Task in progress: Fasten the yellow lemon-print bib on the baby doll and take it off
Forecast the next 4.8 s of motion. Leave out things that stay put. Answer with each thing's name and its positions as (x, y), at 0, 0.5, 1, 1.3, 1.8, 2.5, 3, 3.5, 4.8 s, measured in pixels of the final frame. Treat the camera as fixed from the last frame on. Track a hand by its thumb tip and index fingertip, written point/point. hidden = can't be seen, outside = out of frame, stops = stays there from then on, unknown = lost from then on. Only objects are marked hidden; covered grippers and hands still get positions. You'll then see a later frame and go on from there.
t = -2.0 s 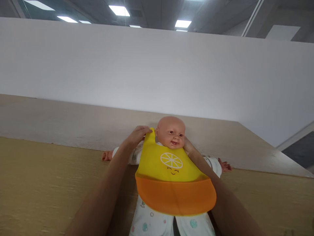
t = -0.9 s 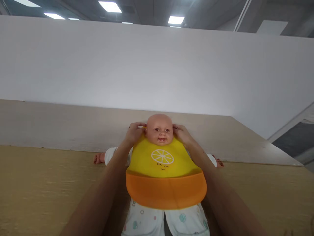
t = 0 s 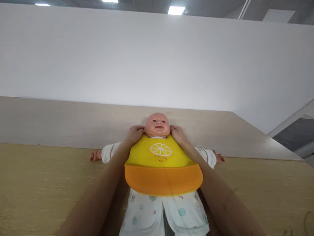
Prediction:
yellow lemon-print bib: (161, 163) (161, 162) (160, 159) (159, 157) (161, 160) (159, 152) stops
left hand: (144, 132)/(148, 132) (144, 132)/(148, 133) (145, 131)/(147, 135) (141, 139)/(139, 143) (138, 155)/(141, 151) (139, 137)/(142, 137) (119, 166)/(124, 162) (102, 163)/(105, 158) (119, 187)/(121, 184)
right hand: (170, 130)/(164, 132) (171, 130)/(168, 134) (172, 132)/(169, 129) (183, 144)/(179, 137) (191, 161)/(187, 153) (184, 145)/(179, 138) (201, 180)/(195, 180) (222, 170)/(215, 166) (210, 190)/(207, 180)

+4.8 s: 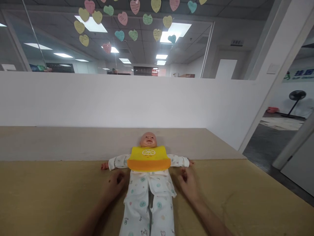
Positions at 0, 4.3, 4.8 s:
right hand: (181, 178)/(179, 172) (187, 231)/outside (177, 158)/(176, 155)

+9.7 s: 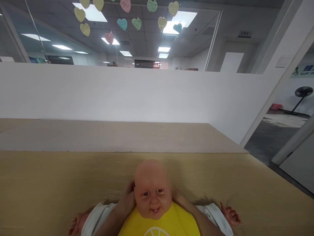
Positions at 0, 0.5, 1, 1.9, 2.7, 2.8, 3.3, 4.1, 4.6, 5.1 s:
yellow lemon-print bib: (157, 228) (159, 226) (158, 227) (157, 227) (155, 234) outside outside (231, 172) (252, 192) (252, 197)
baby doll in white pajamas: (154, 213) (156, 210) (156, 209) outside stops
left hand: (142, 189)/(143, 186) (140, 190)/(145, 178) (136, 191)/(140, 178) (137, 182)/(138, 177) (139, 191)/(139, 171) (136, 188)/(140, 172) (131, 181)/(134, 179) (136, 189)/(140, 190) stops

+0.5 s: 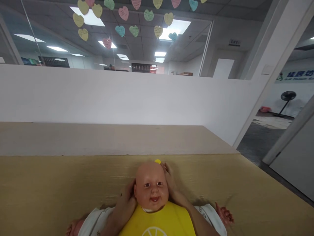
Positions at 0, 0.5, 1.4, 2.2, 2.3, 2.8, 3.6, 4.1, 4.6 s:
yellow lemon-print bib: (156, 227) (155, 229) (155, 229) (153, 234) (153, 235) outside (222, 171) (243, 190) (244, 195)
baby doll in white pajamas: (154, 211) (153, 211) outside stops
left hand: (137, 193)/(142, 180) (133, 194)/(137, 180) (134, 185)/(135, 180) (136, 192)/(136, 174) (134, 190)/(137, 174) (129, 183)/(132, 182) (133, 192)/(138, 192) stops
right hand: (162, 164)/(161, 170) (162, 164)/(162, 170) (163, 160)/(163, 163) (137, 199)/(135, 204) (138, 201)/(136, 205) (181, 173)/(181, 173) (227, 125)/(231, 126) (267, 165)/(267, 167) (300, 203)/(303, 207)

